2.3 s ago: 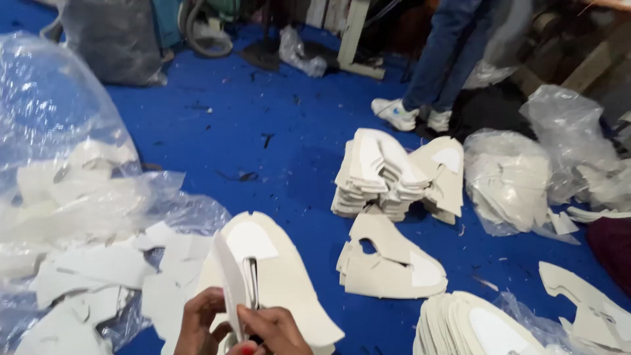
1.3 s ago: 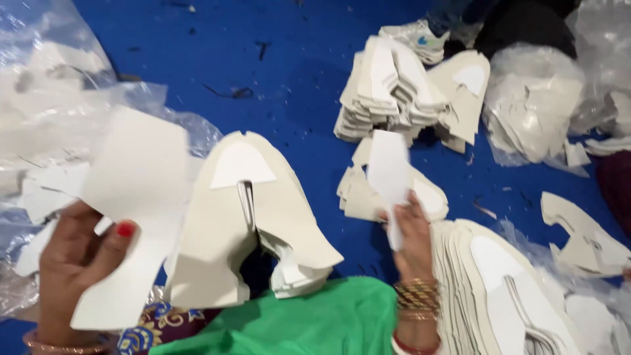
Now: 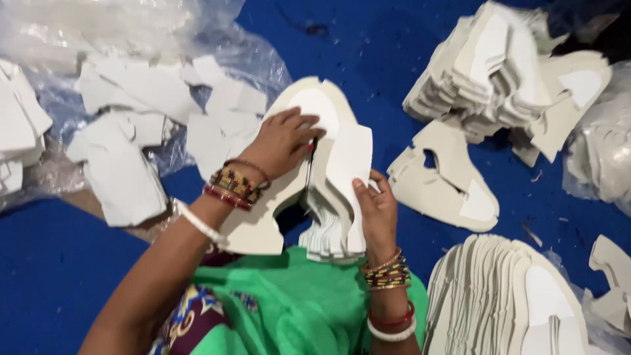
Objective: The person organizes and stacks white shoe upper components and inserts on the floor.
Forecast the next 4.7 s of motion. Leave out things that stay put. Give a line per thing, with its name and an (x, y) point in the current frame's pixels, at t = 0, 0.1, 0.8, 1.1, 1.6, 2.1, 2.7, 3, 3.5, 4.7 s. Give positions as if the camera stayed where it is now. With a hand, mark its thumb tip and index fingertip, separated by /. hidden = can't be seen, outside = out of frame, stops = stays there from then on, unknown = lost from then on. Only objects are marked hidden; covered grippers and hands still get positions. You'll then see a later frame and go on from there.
white curved side insert: (350, 179) (346, 181) (336, 184) (336, 183) (336, 182) (332, 179) (333, 180) (334, 177) (337, 177) (349, 194)
left hand: (306, 146)/(320, 129) (309, 146)/(322, 128) (306, 140)/(317, 137) (306, 139)/(318, 138) (305, 139)/(317, 138) (317, 152)/(317, 143) (317, 179)/(315, 138) (314, 185)/(313, 135) (314, 187)/(314, 137) (358, 193)/(350, 141)
right hand: (358, 182)/(360, 170) (355, 181)/(358, 170) (351, 188)/(354, 177) (352, 187)/(356, 176) (353, 188)/(356, 177) (347, 186)/(352, 176) (344, 222)/(352, 190) (348, 235)/(347, 225) (342, 236)/(344, 228) (317, 214)/(354, 180)

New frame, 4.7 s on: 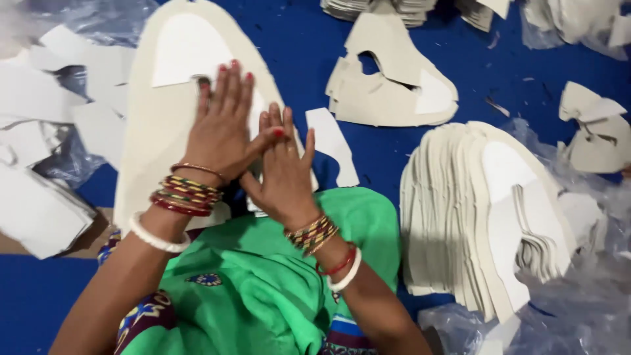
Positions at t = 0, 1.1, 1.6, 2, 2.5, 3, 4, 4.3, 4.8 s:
white curved side insert: (333, 146) (243, 82) (148, 156) (167, 155) (173, 154) (173, 154) (174, 142) (163, 145) (165, 141)
left hand: (277, 133)/(247, 76) (213, 159)/(210, 112) (115, 135)/(119, 116) (146, 134)/(144, 120) (155, 133)/(149, 121) (159, 135)/(148, 119) (171, 179)/(145, 140) (150, 220)/(153, 202) (151, 212)/(150, 201)
right hand: (239, 171)/(264, 119) (259, 150)/(254, 110) (189, 93)/(173, 55) (198, 96)/(177, 59) (202, 99)/(181, 61) (203, 99)/(178, 59) (188, 110)/(179, 90) (181, 149)/(170, 86) (179, 144)/(169, 79)

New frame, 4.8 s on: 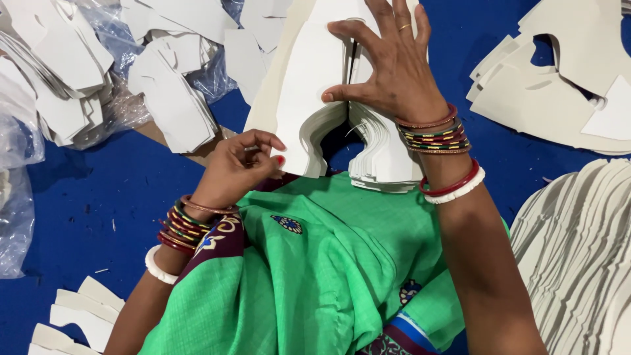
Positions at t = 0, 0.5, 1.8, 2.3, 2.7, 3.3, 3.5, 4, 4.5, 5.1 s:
white curved side insert: (310, 97) (322, 110) (322, 110) (322, 110) (322, 110) hidden hidden hidden hidden hidden
cream shoe upper with white toe patch: (569, 79) (569, 79) (612, 93) (620, 70) hidden (320, 60) (301, 52) (200, 58) stops
white curved side insert: hidden hidden hidden hidden hidden hidden hidden (113, 94) (113, 94) (223, 87)
left hand: (280, 163)/(281, 152) (350, 131)/(326, 75) (329, 150)/(284, 60) (302, 106)/(263, 40) (212, 77)/outside (312, 86)/(289, 26) (311, 90)/(308, 50) (343, 137)/(325, 74) (280, 89)/(280, 67) (263, 77)/(240, 60)
right hand: (323, 104)/(334, 32) (339, 68)/(344, 27) (594, 139)/(588, 150) outside unknown

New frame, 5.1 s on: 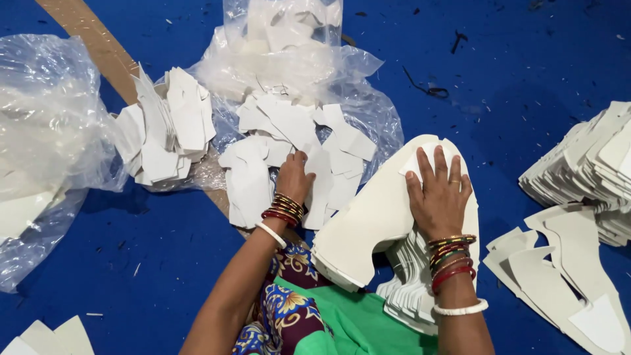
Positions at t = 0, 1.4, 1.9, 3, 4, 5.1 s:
white curved side insert: (317, 187) (299, 144) (327, 160) (470, 150) (410, 188) (441, 220)
white curved side insert: (315, 189) (298, 138) (323, 160) (236, 101) (308, 184) (308, 184)
left hand: (314, 177)/(301, 159) (284, 154)/(308, 145) (303, 166)/(323, 155) (185, 95)/(188, 96) (402, 244)/(408, 173) (412, 171)/(427, 164)
right hand: (409, 175)/(421, 149) (281, 197)/(322, 132) (305, 186)/(316, 166) (512, 178)/(505, 182) (421, 229)/(417, 190) (451, 214)/(447, 215)

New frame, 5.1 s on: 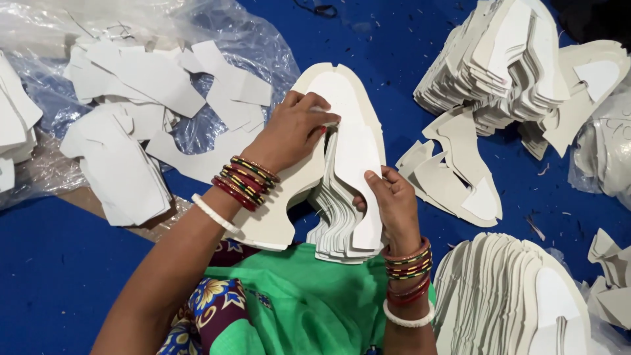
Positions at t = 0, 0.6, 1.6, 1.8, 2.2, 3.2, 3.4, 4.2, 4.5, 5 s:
white curved side insert: (359, 177) (357, 178) (363, 182) (363, 183) (365, 185) (364, 214) stops
white curved side insert: (202, 163) (202, 163) (202, 163) (202, 163) (202, 163) (202, 163) (202, 163) (202, 169) (132, 120) (304, 247)
left hand: (322, 131)/(337, 121) (322, 133)/(341, 127) (335, 170)/(338, 122) (334, 169)/(337, 122) (335, 171)/(340, 123) (351, 177)/(368, 138) (338, 163)/(348, 127) (194, 178)/(188, 160) (154, 135)/(132, 117) (300, 234)/(291, 169)
right hand: (368, 172)/(364, 173) (366, 173)/(363, 174) (363, 230)/(360, 209) (365, 232)/(360, 217) (365, 235)/(361, 221) (328, 255)/(369, 217) (397, 219)/(436, 173) (332, 190)/(357, 151) (352, 182)/(349, 152) (355, 225)/(329, 179)

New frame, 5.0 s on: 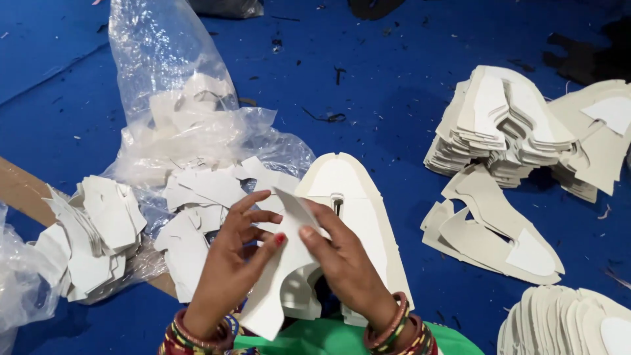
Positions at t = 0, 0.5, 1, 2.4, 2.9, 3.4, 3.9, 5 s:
white curved side insert: (286, 254) (304, 199) (302, 227) (298, 230) (300, 227) (295, 227) (284, 245) (284, 245)
left hand: (285, 248)/(274, 204) (289, 196)/(296, 177) (297, 219)/(297, 201) (293, 223)/(294, 207) (284, 268)/(286, 247) (281, 271)/(284, 251) (299, 287)/(272, 258) (327, 247)/(325, 238)
right hand: (311, 229)/(299, 206) (329, 193)/(330, 172) (332, 194)/(328, 169) (319, 204)/(315, 185) (318, 204)/(315, 186) (314, 203)/(311, 185) (314, 214)/(311, 194) (299, 208)/(295, 181)

